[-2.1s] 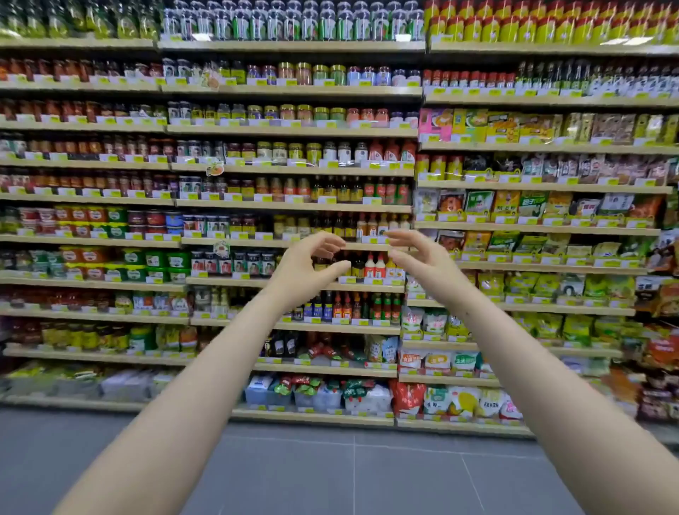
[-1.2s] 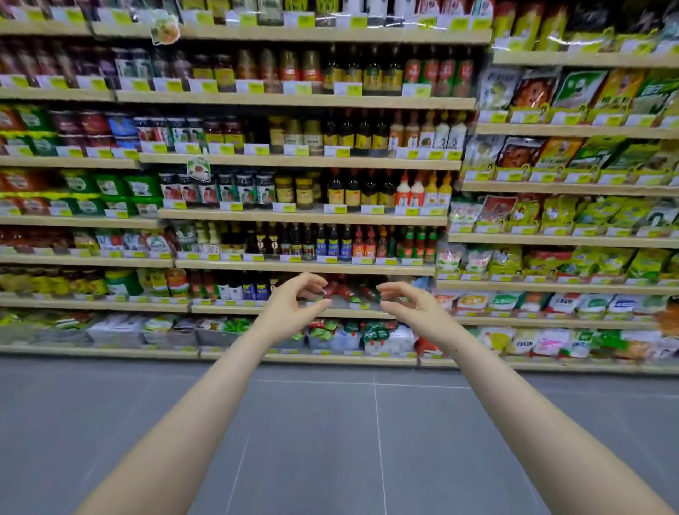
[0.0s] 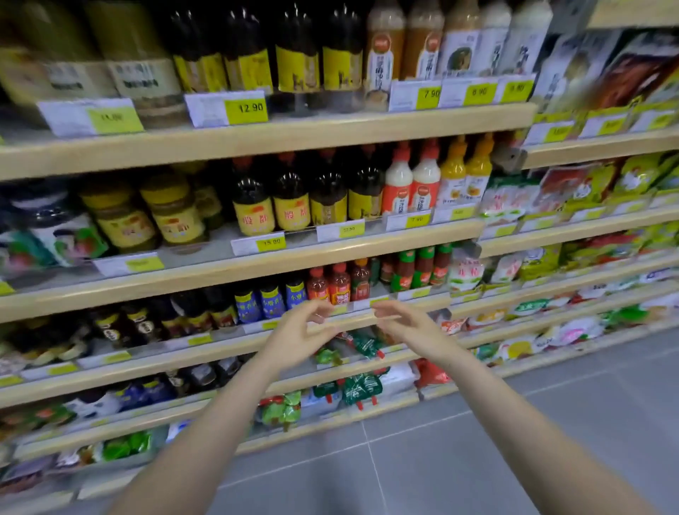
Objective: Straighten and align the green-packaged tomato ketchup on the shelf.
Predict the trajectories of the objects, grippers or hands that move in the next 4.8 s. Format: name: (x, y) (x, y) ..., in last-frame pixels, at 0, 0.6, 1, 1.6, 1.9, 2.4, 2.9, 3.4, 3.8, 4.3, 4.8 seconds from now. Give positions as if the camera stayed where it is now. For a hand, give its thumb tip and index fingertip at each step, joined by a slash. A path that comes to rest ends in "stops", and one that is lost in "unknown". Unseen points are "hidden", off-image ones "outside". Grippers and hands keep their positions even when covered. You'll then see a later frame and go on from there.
green ketchup pouch: hidden hidden hidden (322, 323) (322, 323) (339, 336) (356, 336) (355, 342) (369, 342) (375, 338) (377, 361)
green ketchup pouch: (363, 341) (363, 341) (363, 341) (323, 353) (330, 347) (335, 353) (343, 355) (322, 361) stops
red ketchup pouch with green top: hidden (306, 341) (306, 341) (295, 350) stops
left hand: (336, 328)/(336, 310) (337, 357)/(336, 346) (342, 367)/(339, 356) (301, 366)/(307, 355) (321, 337)/(319, 321) (332, 352)/(331, 332) (357, 362)/(352, 336) (350, 364)/(346, 335) (362, 350)/(359, 333) (362, 354)/(360, 330) (376, 379)/(376, 362)
right hand: (375, 317)/(368, 304) (362, 348)/(358, 342) (360, 358)/(358, 341) (326, 366)/(325, 348) (335, 347)/(333, 334) (345, 348)/(346, 332) (371, 347)/(366, 340) (371, 349)/(365, 343) (374, 349)/(388, 328) (383, 330)/(380, 328) (389, 338)/(379, 343)

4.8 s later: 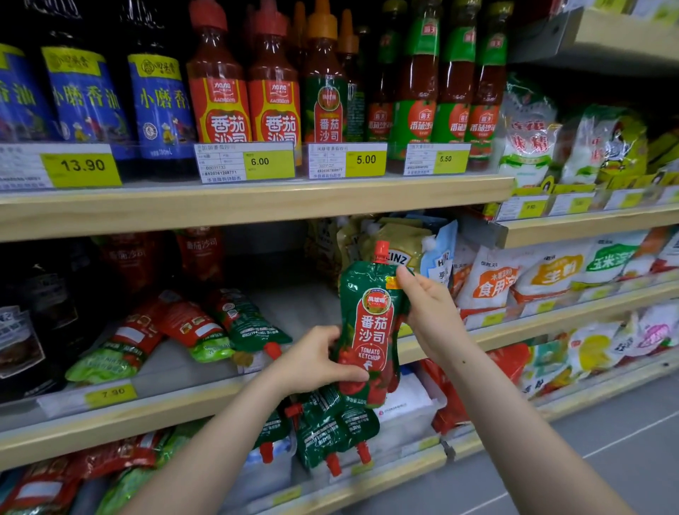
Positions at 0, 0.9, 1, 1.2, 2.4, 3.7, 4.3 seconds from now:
green ketchup pouch: (370, 331) (319, 286) (316, 286) (317, 278) (308, 264) (290, 254) (290, 254)
green ketchup pouch: (243, 321) (243, 321) (243, 321) (243, 321) (243, 321) (265, 303) (266, 289)
left hand: (371, 376)/(368, 343) (235, 328)/(238, 306) (234, 327)/(240, 308) (234, 326)/(241, 309) (235, 331)/(242, 309) (256, 292)/(262, 303) (211, 334)/(217, 320)
right hand: (393, 267)/(372, 284) (311, 290)/(315, 269) (308, 287)/(315, 268) (306, 278)/(320, 254) (297, 302)/(318, 268) (279, 274)/(275, 276) (259, 327)/(297, 292)

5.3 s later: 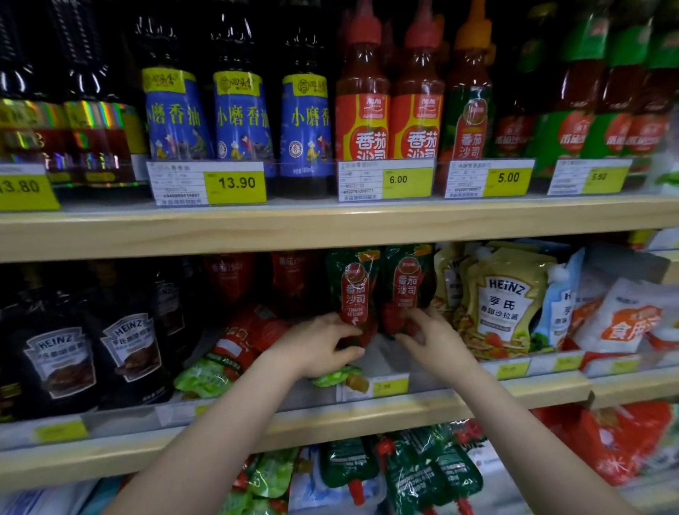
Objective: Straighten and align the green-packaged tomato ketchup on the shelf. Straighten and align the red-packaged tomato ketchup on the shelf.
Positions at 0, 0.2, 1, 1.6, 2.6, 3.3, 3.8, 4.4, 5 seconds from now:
red ketchup pouch with green top: (306, 356) (306, 356) (289, 349) (280, 351) (286, 358) (281, 331) (280, 325) (283, 335) (300, 301)
red ketchup pouch with green top: (228, 354) (228, 354) (231, 347) (209, 348) (203, 349) stops
left hand: (362, 345)/(363, 326) (358, 344)/(360, 326) (249, 381)/(250, 357) (245, 382)/(244, 380) (296, 374)/(296, 337) (292, 362)/(287, 348) (295, 361)/(284, 352) (220, 394)/(229, 355) (222, 404)/(231, 363)
right hand: (396, 334)/(398, 312) (402, 335)/(398, 312) (329, 397)/(321, 349) (316, 395)/(323, 352) (314, 353)/(306, 347) (303, 301)/(306, 302) (249, 292)/(297, 284) (261, 371)/(315, 335) (286, 328)/(329, 305)

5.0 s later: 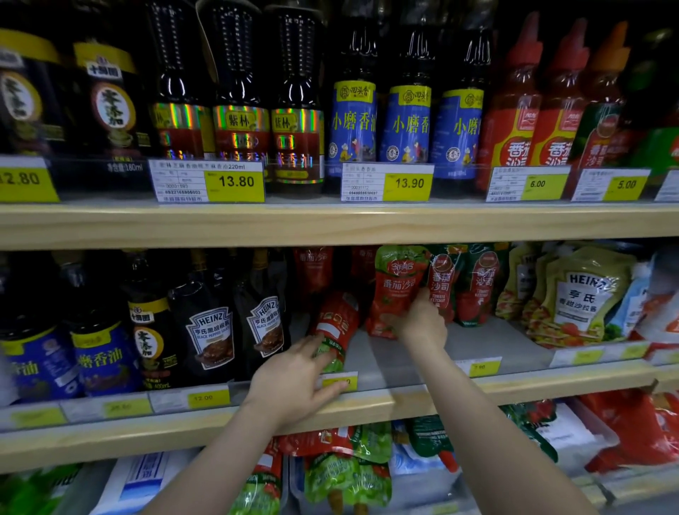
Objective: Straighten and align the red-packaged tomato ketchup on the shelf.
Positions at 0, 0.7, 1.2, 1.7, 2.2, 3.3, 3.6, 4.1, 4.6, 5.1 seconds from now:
red ketchup pouch with green top: (334, 327) (325, 326) (337, 326) (343, 323) (345, 343) (344, 320) (345, 312) (336, 289) stops
left hand: (345, 378)/(337, 344) (258, 409)/(265, 375) (265, 411)/(268, 378) (266, 409)/(267, 377) (326, 405)/(327, 357) (347, 314)/(346, 315) (369, 350)/(313, 309) (352, 317)/(308, 290) (355, 313)/(307, 293) (348, 311)/(310, 296)
right hand: (381, 314)/(417, 294) (304, 352)/(296, 345) (323, 361)/(337, 329) (340, 351)/(345, 325) (351, 384)/(352, 361) (369, 279)/(367, 284) (412, 307)/(404, 304) (436, 347)/(431, 344) (439, 352)/(432, 347) (438, 356)/(432, 351)

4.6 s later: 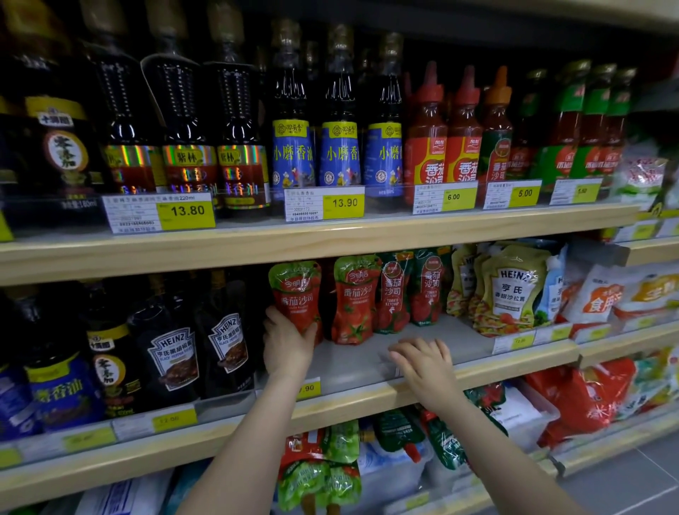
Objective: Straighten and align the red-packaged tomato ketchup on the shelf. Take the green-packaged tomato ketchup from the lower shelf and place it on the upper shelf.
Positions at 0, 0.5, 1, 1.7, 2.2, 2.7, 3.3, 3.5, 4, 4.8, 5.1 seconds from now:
green ketchup pouch: hidden hidden hidden hidden (458, 404) (458, 404) (458, 404) (458, 404) (485, 412) (534, 409) (526, 394)
left hand: (316, 323)/(270, 309) (310, 322)/(273, 311) (307, 346)/(297, 329) (315, 346)/(311, 330) (396, 375)/(393, 350) (441, 372)/(431, 345) (470, 420)/(468, 401) (435, 432)/(434, 395) (496, 441)/(490, 427) (567, 454)/(549, 421) (560, 434)/(543, 408)
right hand: (394, 351)/(388, 347) (393, 354)/(388, 351) (360, 343)/(351, 324) (359, 345)/(353, 329) (441, 363)/(433, 339) (478, 369)/(455, 336) (514, 393)/(492, 366) (528, 444)/(505, 414) (528, 457)/(512, 405) (554, 349)/(551, 374) (552, 372)/(540, 380)

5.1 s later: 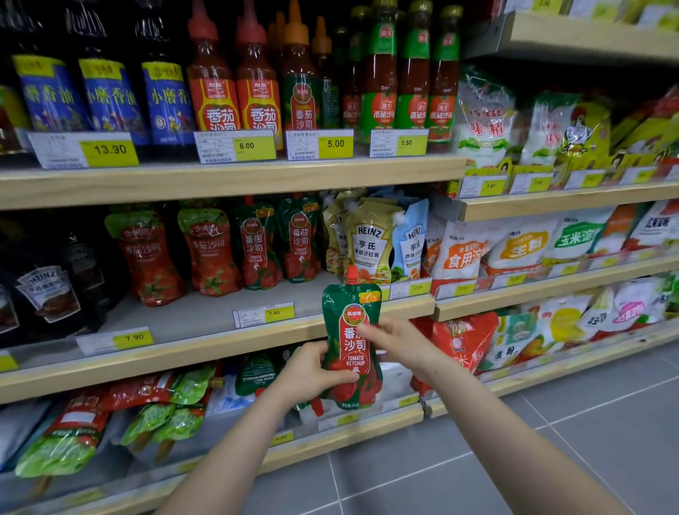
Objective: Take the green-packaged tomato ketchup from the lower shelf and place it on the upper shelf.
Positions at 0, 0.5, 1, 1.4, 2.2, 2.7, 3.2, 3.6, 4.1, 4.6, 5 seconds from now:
green ketchup pouch: (352, 342) (360, 320) (324, 251) (310, 245) (308, 256) (310, 254) stops
green ketchup pouch: (338, 371) (338, 371) (338, 371) (338, 371) (338, 371) (338, 371) (338, 371) (338, 371) (336, 365) (354, 365) (350, 365)
left hand: (359, 376)/(355, 353) (360, 364)/(352, 338) (255, 328)/(244, 311) (254, 328)/(244, 305) (255, 327)/(243, 305) (255, 328)/(244, 304) (255, 328)/(244, 305) (292, 333)/(286, 306) (291, 332)/(286, 300) (329, 386)/(313, 323) (364, 379)/(357, 361)
right hand: (356, 320)/(350, 328) (343, 337)/(355, 314) (306, 266)/(326, 248) (295, 257)/(312, 239) (296, 283)/(322, 262) (298, 278)/(327, 247) (297, 274)/(325, 249) (347, 368)/(357, 355) (349, 372)/(351, 385) (366, 350)/(366, 354) (373, 304)/(365, 325)

